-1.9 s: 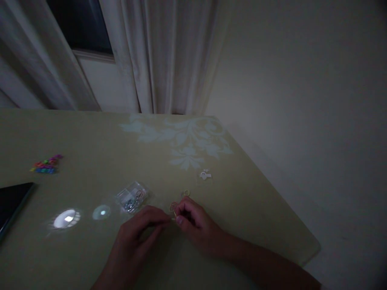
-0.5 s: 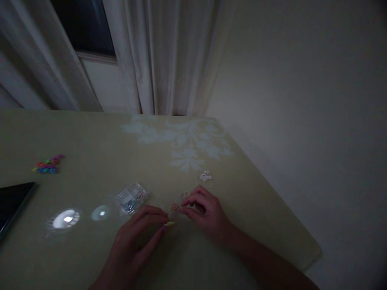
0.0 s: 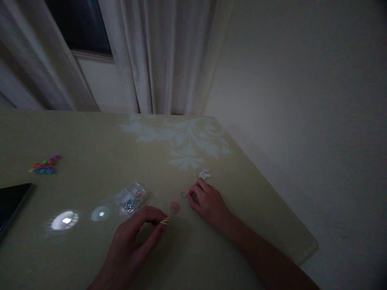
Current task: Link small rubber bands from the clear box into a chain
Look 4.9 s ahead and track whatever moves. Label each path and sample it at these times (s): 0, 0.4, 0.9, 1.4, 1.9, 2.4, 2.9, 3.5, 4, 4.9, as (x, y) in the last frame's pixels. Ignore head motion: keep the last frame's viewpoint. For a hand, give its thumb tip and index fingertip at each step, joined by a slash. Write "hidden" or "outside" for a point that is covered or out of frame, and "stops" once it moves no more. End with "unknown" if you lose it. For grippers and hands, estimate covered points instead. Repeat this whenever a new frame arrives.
bunch of yellow rubber bands: (164, 222) (167, 224) (158, 214) (158, 216) (167, 221) (165, 221) (145, 210) (123, 198) stops
yellow rubber band: (181, 204) (179, 210) (174, 207) (174, 205) (170, 219) hidden hidden hidden hidden hidden
bunch of pink rubber bands: (174, 208) (174, 208) (174, 208) (174, 208) (174, 208) (174, 208) (174, 208) (174, 208) (174, 208) (176, 221)
left hand: (163, 221)/(165, 221) (163, 223)/(170, 220) (156, 217)/(159, 211) (157, 218)/(160, 212) (165, 221)/(169, 221) (161, 220)/(168, 219) (114, 207)/(128, 192) (137, 222)/(156, 210) (145, 221)/(158, 218) (154, 217)/(162, 217)
right hand: (191, 195)/(190, 196) (178, 213)/(179, 214) (173, 211)/(171, 206) (176, 206)/(177, 204) (171, 223)/(173, 218) (173, 218)/(176, 215) (181, 207)/(181, 205) (182, 205)/(181, 206) (188, 192)/(186, 190) (177, 222)/(177, 217)

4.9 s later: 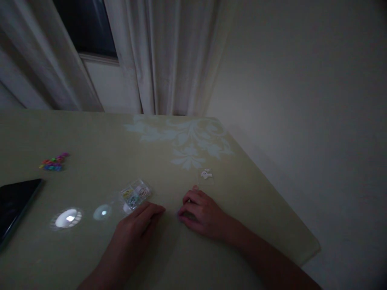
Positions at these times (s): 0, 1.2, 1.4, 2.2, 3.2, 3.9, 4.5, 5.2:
clear plastic compartment box: (135, 195) (135, 195) (135, 195) (135, 195) (135, 195) (153, 202) (173, 222) (174, 223)
clear lid with white label: (206, 174) (206, 174) (206, 174) (206, 174) (206, 174) (194, 185) (176, 211) (177, 207)
bunch of yellow rubber bands: (127, 195) (127, 195) (127, 195) (127, 195) hidden (147, 194) hidden hidden
bunch of pink rubber bands: (180, 215) (167, 217) (167, 214) (174, 217) (136, 183) (156, 191) hidden hidden
left hand: (157, 214)/(165, 214) (162, 220)/(167, 213) (160, 217)/(165, 211) (169, 220)/(175, 218) (125, 183)/(136, 178) (150, 208)/(150, 182) (167, 221)/(172, 197) (171, 220)/(169, 195)
right hand: (179, 220)/(180, 215) (193, 191)/(194, 189) (194, 192)/(194, 191) (173, 219)/(176, 219) (194, 182)/(200, 171) (190, 195)/(189, 179) (181, 222)/(173, 207) (172, 221)/(173, 198)

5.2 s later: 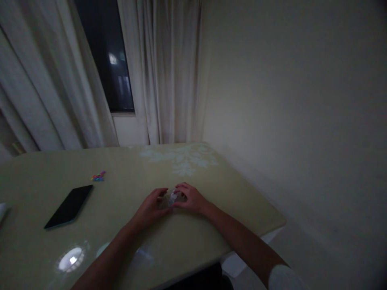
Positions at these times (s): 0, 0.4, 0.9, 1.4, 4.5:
clear plastic compartment box: (171, 199) (171, 199) (171, 196) (169, 197) (203, 170)
clear lid with white label: (174, 193) (173, 193) (172, 190) (169, 191) (204, 168)
left hand: (171, 206)/(169, 191) (170, 207)/(172, 194) (167, 203)/(171, 193) (167, 201)/(169, 193) (176, 204)/(175, 200)
right hand: (171, 209)/(172, 194) (174, 206)/(172, 196) (175, 200)/(170, 192) (173, 201)/(167, 195) (157, 205)/(162, 202)

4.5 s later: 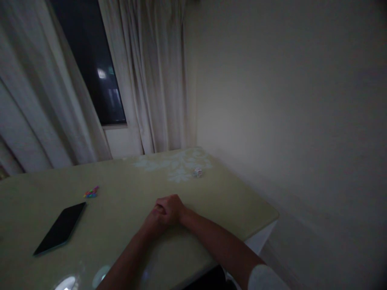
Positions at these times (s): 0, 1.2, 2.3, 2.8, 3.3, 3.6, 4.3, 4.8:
clear plastic compartment box: (198, 173) (198, 173) (198, 173) (198, 173) (198, 173) (198, 173) (182, 189) (166, 204)
clear lid with white label: (198, 171) (198, 171) (198, 171) (198, 171) (198, 171) (198, 171) (183, 186) (168, 200)
left hand: (174, 212)/(172, 208) (174, 212)/(172, 208) (172, 196)/(170, 188) unknown
right hand: (155, 215)/(159, 211) (150, 219)/(161, 207) (145, 204)/(151, 191) (138, 201)/(145, 193) (143, 198)/(150, 195) (174, 176)/(175, 171) (161, 204)/(162, 205) (165, 215)/(166, 192)

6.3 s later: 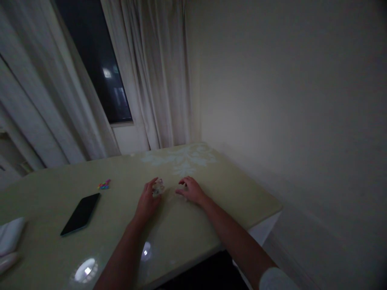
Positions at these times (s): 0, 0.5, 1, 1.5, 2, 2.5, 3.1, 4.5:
clear plastic compartment box: (158, 188) (162, 189) (169, 192) (156, 184) (160, 187) stops
clear lid with white label: (182, 188) (187, 185) (196, 186) stops
pile of mixed-color rubber bands: hidden hidden hidden (168, 199) (169, 202) (171, 206) (171, 210) (172, 204)
left hand: (159, 194)/(157, 179) (160, 193)/(162, 181) (163, 195)/(171, 186) (156, 192)/(155, 178) (162, 190)/(151, 183) (160, 193)/(151, 188) (170, 211)/(173, 210) (159, 203)/(161, 202)
right hand: (176, 193)/(178, 185) (184, 185)/(181, 183) (175, 196)/(173, 188) (170, 198)/(167, 194) (165, 209)/(164, 201) (175, 208)/(170, 200) (173, 209)/(171, 209) (171, 215)/(172, 194)

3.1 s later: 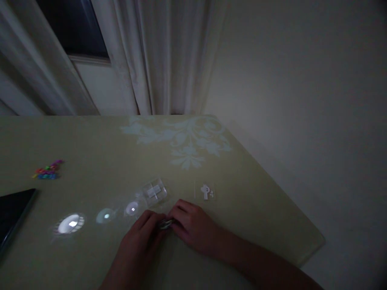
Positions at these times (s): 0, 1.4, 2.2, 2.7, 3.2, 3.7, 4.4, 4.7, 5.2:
pile of mixed-color rubber bands: (166, 224) (169, 217) (167, 220) (171, 217) (166, 222) (167, 214) (169, 214) (168, 210) (174, 215)
left hand: (165, 227)/(169, 225) (148, 219)/(150, 210) (163, 226)/(167, 227) (157, 225)/(163, 217) (165, 226)/(170, 220) (155, 226)/(163, 218) (157, 221)/(165, 214) (150, 222)/(164, 208) (158, 231)/(165, 210)
right hand: (169, 226)/(166, 225) (168, 240)/(169, 198) (167, 231)/(162, 222) (175, 216)/(167, 204) (168, 226)/(163, 218) (177, 215)/(168, 207) (170, 211)/(165, 211) (175, 208)/(167, 206) (171, 232)/(167, 202)

